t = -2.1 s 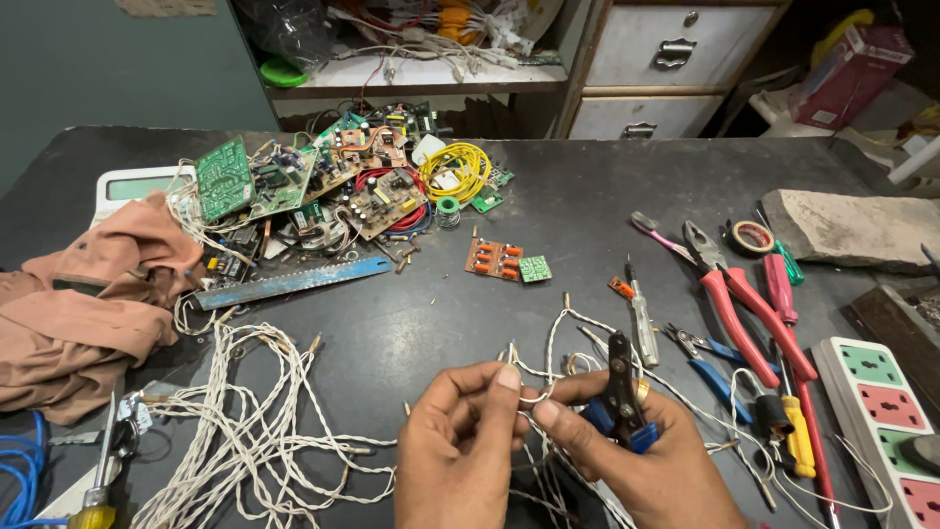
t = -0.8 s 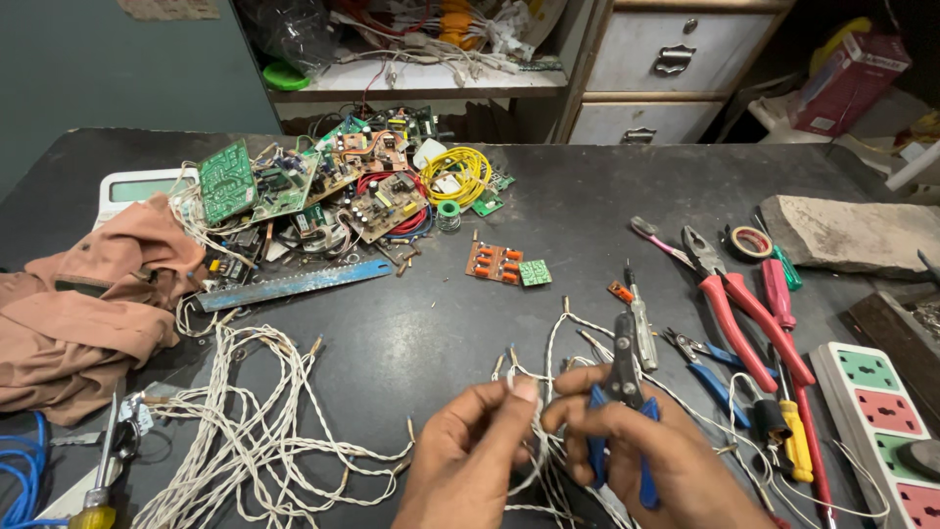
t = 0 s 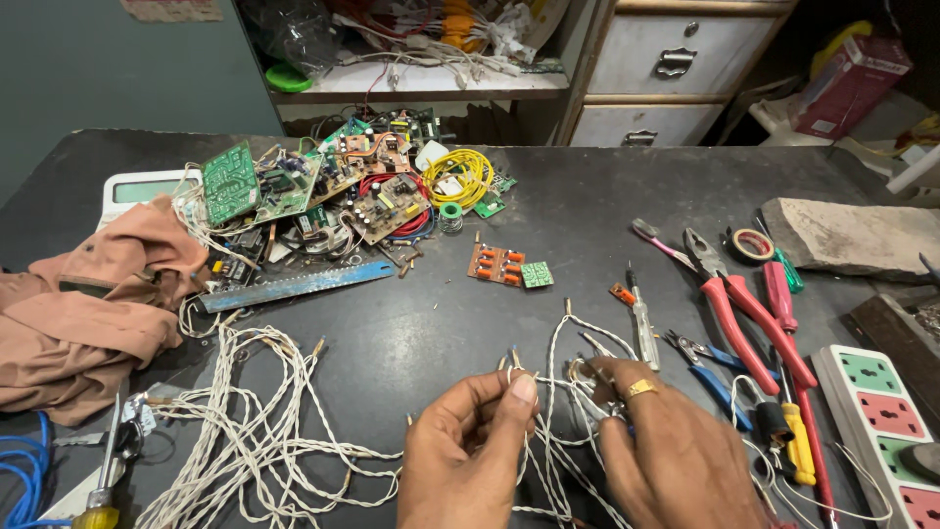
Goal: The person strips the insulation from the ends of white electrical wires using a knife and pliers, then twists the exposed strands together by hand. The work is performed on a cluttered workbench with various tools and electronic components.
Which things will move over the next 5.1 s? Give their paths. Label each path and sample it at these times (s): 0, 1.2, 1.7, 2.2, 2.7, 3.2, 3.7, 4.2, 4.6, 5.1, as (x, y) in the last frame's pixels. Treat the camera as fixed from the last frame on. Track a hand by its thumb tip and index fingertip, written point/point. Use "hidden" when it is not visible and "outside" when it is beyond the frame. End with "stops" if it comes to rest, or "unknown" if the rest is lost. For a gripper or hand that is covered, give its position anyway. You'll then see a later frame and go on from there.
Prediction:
blue-handled wire stripper: (605, 403) (590, 416) (605, 391) (638, 374) (637, 400) (648, 387) (632, 390) (622, 392) (588, 413) (583, 419)
white twisted string-light wire: (532, 406) (543, 404) (551, 414) (536, 406) (551, 408) (551, 405) (551, 404) (553, 410) (541, 403) (543, 410)
left hand: (527, 389)/(533, 386) (552, 394)/(547, 393) (557, 405)/(546, 402) (539, 403)/(534, 405) (553, 401)/(538, 395) (540, 390)/(535, 390) (541, 405)/(536, 383) (549, 401)/(546, 405) (536, 391)/(533, 391) (547, 402)/(537, 402)
right hand: (614, 421)/(609, 360) (589, 437)/(590, 374) (629, 438)/(611, 414) (638, 408)/(617, 381) (579, 413)/(571, 403) (594, 381)/(584, 398) (590, 399)/(579, 398) (587, 402)/(569, 397) (591, 434)/(571, 378) (585, 439)/(570, 377)

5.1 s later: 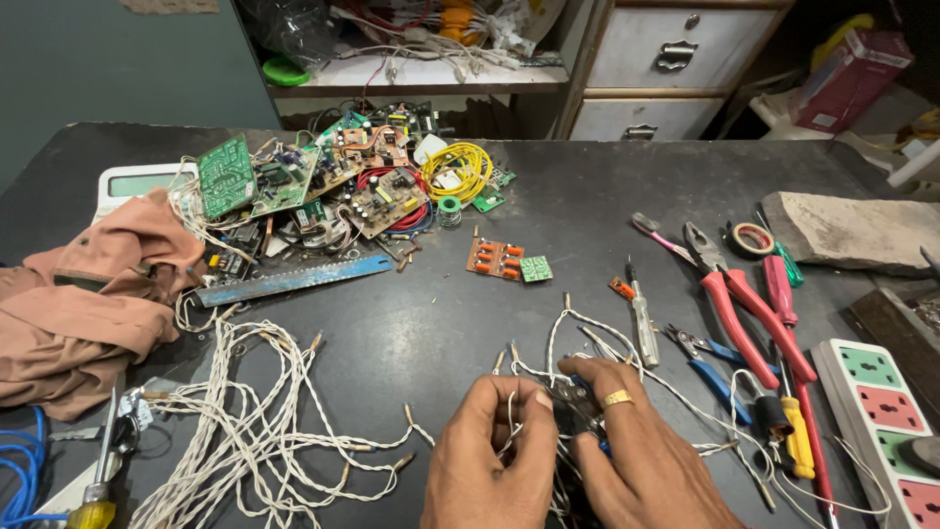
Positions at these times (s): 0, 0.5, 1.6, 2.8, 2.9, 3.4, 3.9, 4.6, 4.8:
blue-handled wire stripper: (583, 411) (586, 416) (632, 390) (642, 383) (643, 380) (625, 390) (643, 378) (634, 385) (626, 386)
white twisted string-light wire: (543, 403) (544, 402) (547, 408) (546, 411) (559, 409) (527, 403) (503, 394) (555, 411) (531, 404)
left hand: (547, 394)/(537, 394) (549, 396)/(537, 394) (543, 407)/(533, 393) (521, 387)/(520, 385) (546, 418)/(533, 397) (497, 380)/(499, 402) (486, 364)/(492, 380) (550, 416)/(541, 417) (531, 388)/(531, 386)
right hand: (585, 431)/(570, 370) (589, 438)/(586, 382) (574, 407)/(563, 411) (593, 374)/(571, 383) (595, 372)/(572, 382) (568, 400)/(552, 400) (592, 375)/(575, 374) (582, 393)/(574, 384) (584, 383)/(596, 373)

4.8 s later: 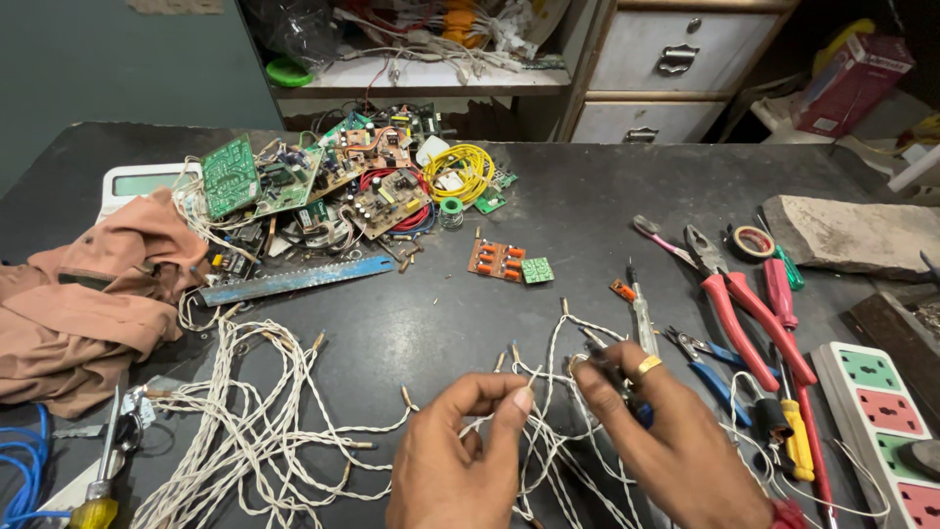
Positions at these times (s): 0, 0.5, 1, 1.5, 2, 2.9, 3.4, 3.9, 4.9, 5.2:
blue-handled wire stripper: (624, 385) (585, 400) (577, 403) (575, 406) (569, 405) (660, 362) stops
white twisted string-light wire: (529, 403) (533, 398) (535, 401) (536, 402) (536, 403) (503, 396) (466, 396) (463, 394) (539, 416) (546, 421)
left hand: (529, 387)/(529, 385) (528, 388)/(527, 384) (537, 403)/(531, 396) (534, 408)/(528, 400) (539, 399)/(533, 396) (498, 395)/(489, 392) (467, 395)/(455, 389) (463, 390)/(453, 392) (529, 413)/(525, 415) (538, 418)/(535, 419)
right hand: (583, 382)/(594, 372) (559, 410)/(565, 372) (557, 416)/(559, 370) (555, 418)/(562, 378) (556, 417)/(574, 386) (532, 308)/(530, 294) (430, 258)/(403, 250) (426, 262)/(416, 253) (615, 390)/(586, 383) (612, 400)/(580, 391)

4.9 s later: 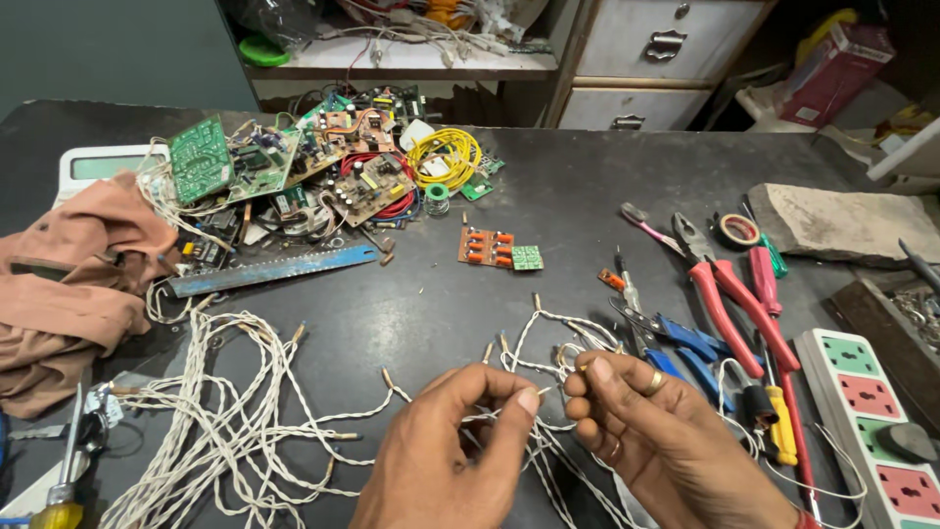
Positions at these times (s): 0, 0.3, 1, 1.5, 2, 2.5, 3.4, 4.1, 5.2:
white twisted string-light wire: (536, 403) (544, 407) (546, 409) (547, 408) (547, 411) (548, 407) (548, 405) (562, 406) (537, 404)
small amber light cap: (579, 370) (573, 383) (569, 390) (566, 394) (557, 401) (557, 396) (558, 393) (566, 387) hidden
left hand: (526, 400)/(522, 402) (536, 405)/(532, 406) (539, 406)/(535, 407) (539, 408)/(535, 412) (537, 416)/(531, 419) (543, 410)/(542, 402) (541, 406)/(539, 398) (551, 416)/(546, 397) (499, 372)/(487, 376)
right hand: (610, 376)/(581, 370) (608, 386)/(575, 378) (604, 392)/(571, 388) (599, 394)/(570, 390) (585, 406)/(568, 397) (587, 405)/(569, 390) (580, 407)/(571, 395) (587, 406)/(576, 396) (586, 391)/(556, 377)

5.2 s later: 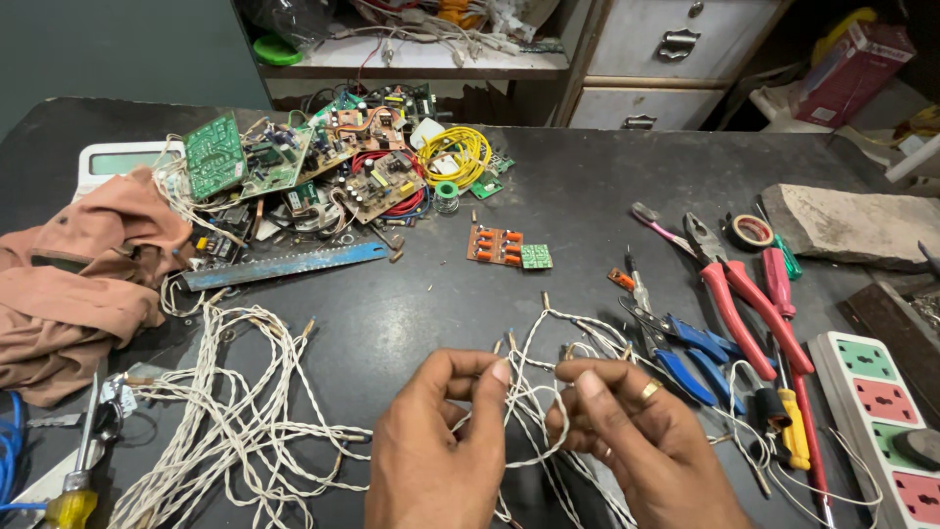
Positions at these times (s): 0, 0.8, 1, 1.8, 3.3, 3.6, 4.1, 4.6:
white twisted string-light wire: (540, 400) (521, 406) (535, 409) (554, 405) (551, 412) (551, 425) (551, 418) (564, 396)
left hand: (503, 367)/(491, 371) (503, 360)/(491, 359) (522, 376)/(514, 370) (545, 389)/(545, 381) (541, 396)/(533, 401) (542, 419)/(526, 415) (553, 428)/(541, 417) (560, 397)/(571, 407)
right hand: (590, 388)/(560, 373) (546, 438)/(535, 421) (562, 421)/(559, 414) (581, 399)/(558, 391) (577, 412)/(564, 361) (576, 438)/(556, 399) (576, 415)/(580, 393) (586, 389)/(584, 370)

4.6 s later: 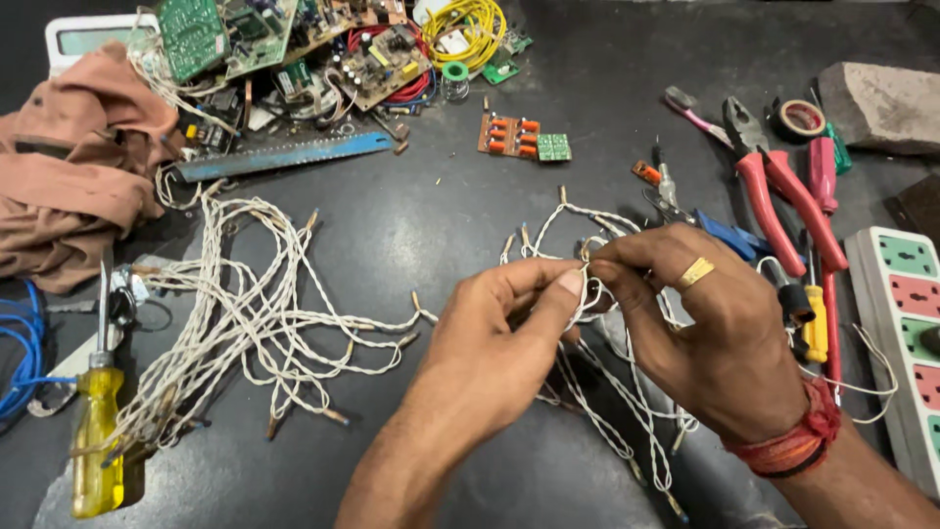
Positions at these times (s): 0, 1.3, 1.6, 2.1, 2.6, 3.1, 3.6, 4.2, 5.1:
left hand: (579, 286)/(588, 299) (543, 299)/(564, 264) (543, 290)/(559, 266) (547, 284)/(554, 262) (559, 292)/(570, 273) (551, 280)/(551, 255) (559, 288)/(558, 270) (558, 287)/(561, 268) (578, 284)/(576, 262)
right hand: (609, 276)/(609, 254) (589, 280)/(591, 312) (609, 253)/(613, 314) (590, 303)/(581, 269) (606, 291)/(592, 316) (598, 296)/(585, 256) (590, 297)/(591, 273) (616, 266)/(608, 304) (626, 262)/(610, 261)

